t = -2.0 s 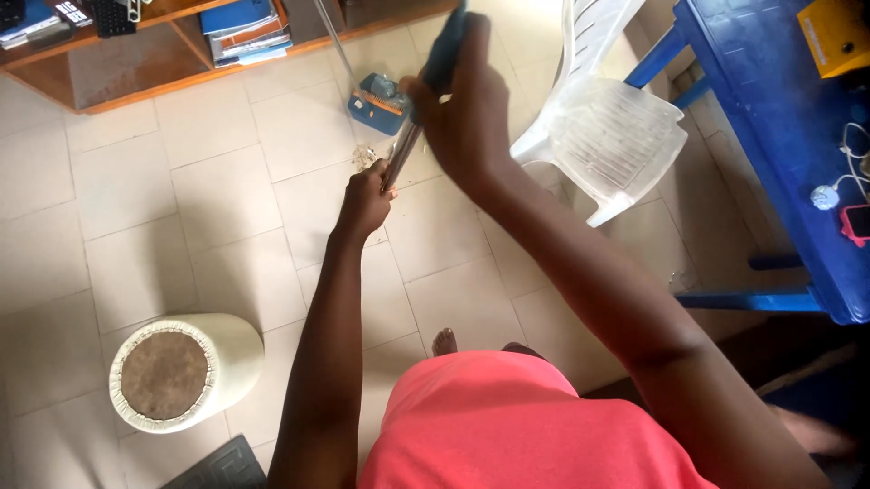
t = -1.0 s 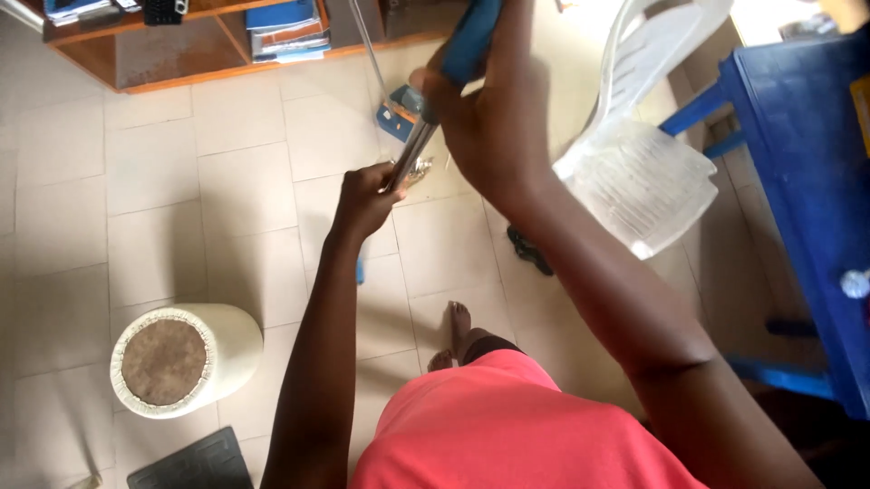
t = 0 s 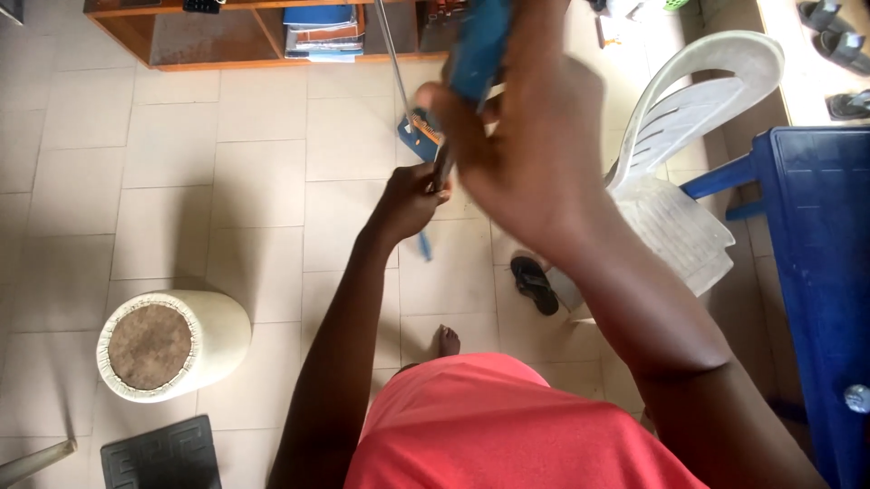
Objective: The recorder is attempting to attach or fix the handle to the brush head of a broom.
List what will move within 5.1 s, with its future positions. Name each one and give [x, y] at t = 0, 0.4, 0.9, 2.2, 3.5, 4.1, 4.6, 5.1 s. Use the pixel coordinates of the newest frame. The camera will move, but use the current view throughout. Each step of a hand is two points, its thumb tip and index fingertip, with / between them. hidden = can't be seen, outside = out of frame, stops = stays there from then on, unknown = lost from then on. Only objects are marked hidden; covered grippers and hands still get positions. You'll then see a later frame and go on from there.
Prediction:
broom with metal pole and blue grip: [443, 163] [408, 164] [386, 92] [319, 35] [277, 56] [353, 137] [333, 119] [345, 116]
left hand: [450, 186]/[442, 182] [408, 204]/[406, 201] [467, 167]/[450, 130] [382, 113]/[381, 92] [354, 107]/[378, 87] [368, 176]/[373, 171] [403, 152]/[416, 139] [358, 160]/[362, 150]
right hand: [433, 99]/[491, 11] [409, 94]/[462, 38] [371, 111]/[389, 30] [279, 30]/outside [207, 55]/outside [339, 51]/[359, 18] [276, 129]/[270, 70] [325, 17]/outside

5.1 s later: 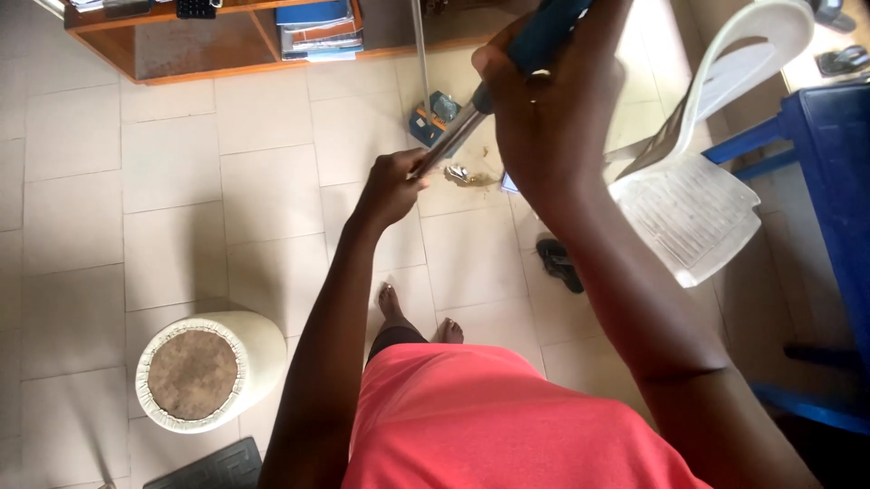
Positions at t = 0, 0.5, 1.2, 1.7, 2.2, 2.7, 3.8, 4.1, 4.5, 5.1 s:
broom with metal pole and blue grip: [446, 144] [431, 144] [418, 69] [406, 87] [451, 49] [447, 82] outside outside outside outside
left hand: [428, 181]/[430, 170] [440, 166]/[443, 158] [406, 103]/[409, 86] [406, 110]/[410, 95] [443, 82]/[446, 77] [452, 105]/[455, 95] [373, 23]/[363, 15] outside outside outside
right hand: [486, 49]/outside [399, 54]/outside outside outside outside outside outside outside outside outside

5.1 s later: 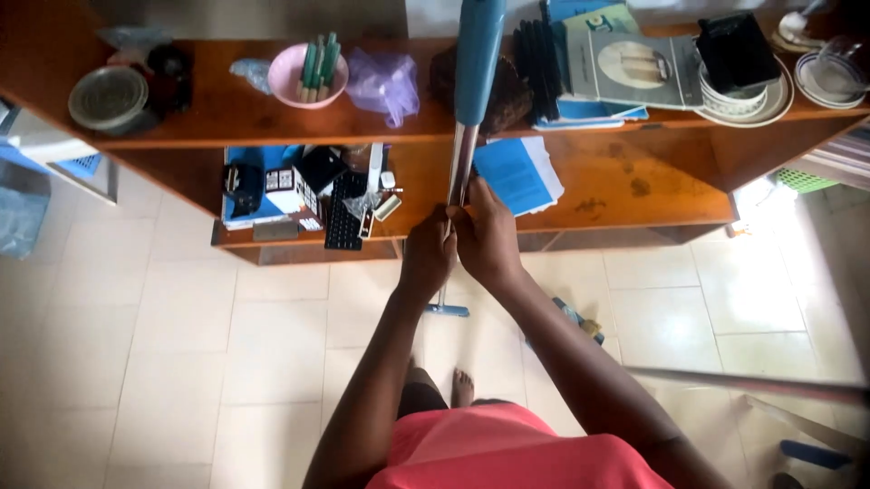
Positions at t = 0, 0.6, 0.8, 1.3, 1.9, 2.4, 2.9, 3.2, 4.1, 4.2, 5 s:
broom with metal pole and blue grip: [455, 190] [470, 182] [466, 181] [456, 175] [457, 171] [477, 285] stops
left hand: [452, 224]/[454, 222] [446, 185]/[450, 181] [445, 177]/[443, 177] [436, 175]/[433, 160] [437, 157]/[427, 126] [515, 217]/[510, 210] [598, 370]/[598, 364] outside/[662, 488] outside outside outside
right hand: [454, 208]/[459, 189] [448, 165]/[451, 155] [440, 157]/[442, 150] [427, 145]/[435, 126] [436, 164]/[456, 134] [501, 217]/[506, 206] [593, 376]/[604, 369] outside outside outside outside

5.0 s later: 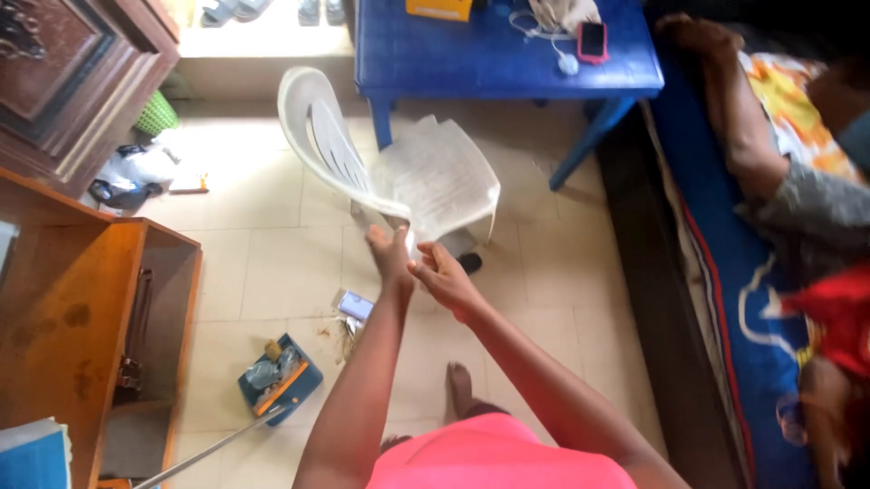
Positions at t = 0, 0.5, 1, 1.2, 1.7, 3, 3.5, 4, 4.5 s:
white plastic chair: [394, 183] [392, 184] [381, 209] [380, 222] [381, 227] [429, 319] [437, 369] [481, 432] outside
left hand: [401, 228]/[378, 226] [363, 218]/[351, 213] [386, 270]/[370, 262] [392, 283]/[374, 273] [352, 266]/[340, 256] [390, 407]/[385, 399] [411, 485]/[405, 445] outside outside
right hand: [409, 262]/[417, 246] [418, 255]/[420, 249] [397, 268]/[404, 259] [407, 270]/[417, 274] [420, 276]/[411, 280] [467, 402]/[478, 411] [484, 439]/[496, 449] outside outside

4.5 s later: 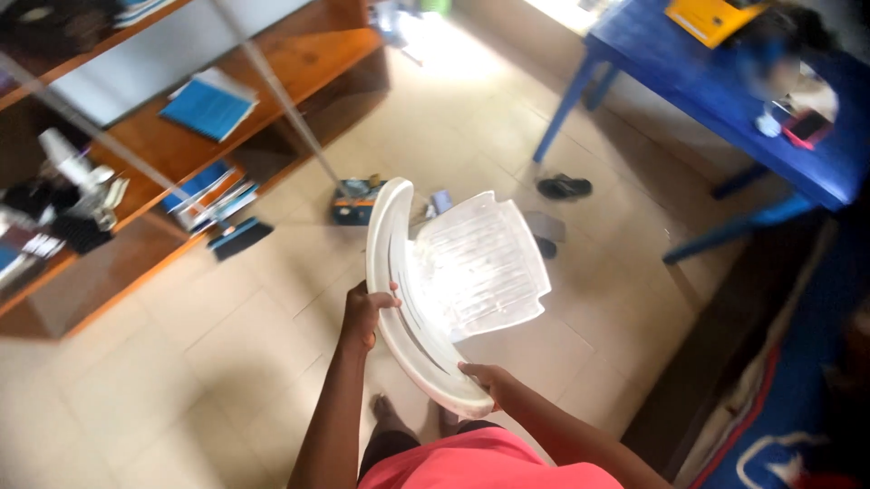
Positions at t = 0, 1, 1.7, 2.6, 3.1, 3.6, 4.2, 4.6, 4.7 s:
white plastic chair: [432, 283] [107, 404] outside outside outside outside outside outside outside
left hand: [390, 302]/[393, 285] [29, 426]/[28, 407] outside outside outside outside outside outside outside
right hand: [458, 363]/[444, 371] [251, 427]/[261, 429] outside outside outside outside outside outside outside

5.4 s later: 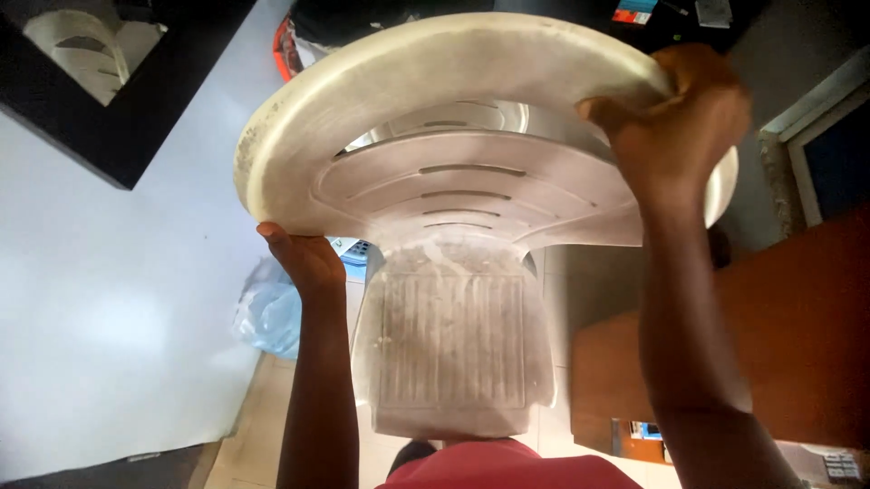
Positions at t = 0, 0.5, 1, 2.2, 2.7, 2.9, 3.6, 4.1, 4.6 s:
white plastic chair: [455, 247] [565, 169] [472, 174] [461, 204] [459, 186] stops
left hand: [262, 238]/[272, 193] [302, 255]/[297, 226] [312, 242]/[311, 221] [398, 233]/[373, 227] [437, 255]/[419, 241] [458, 253]/[445, 245] [539, 279]/[540, 270] [678, 488]/[681, 480] outside
right hand: [601, 96]/[640, 72] [570, 95]/[601, 62] [530, 98]/[556, 71] [505, 184]/[509, 148] [488, 243]/[492, 227] [468, 264]/[471, 252] [553, 300]/[559, 295] outside outside

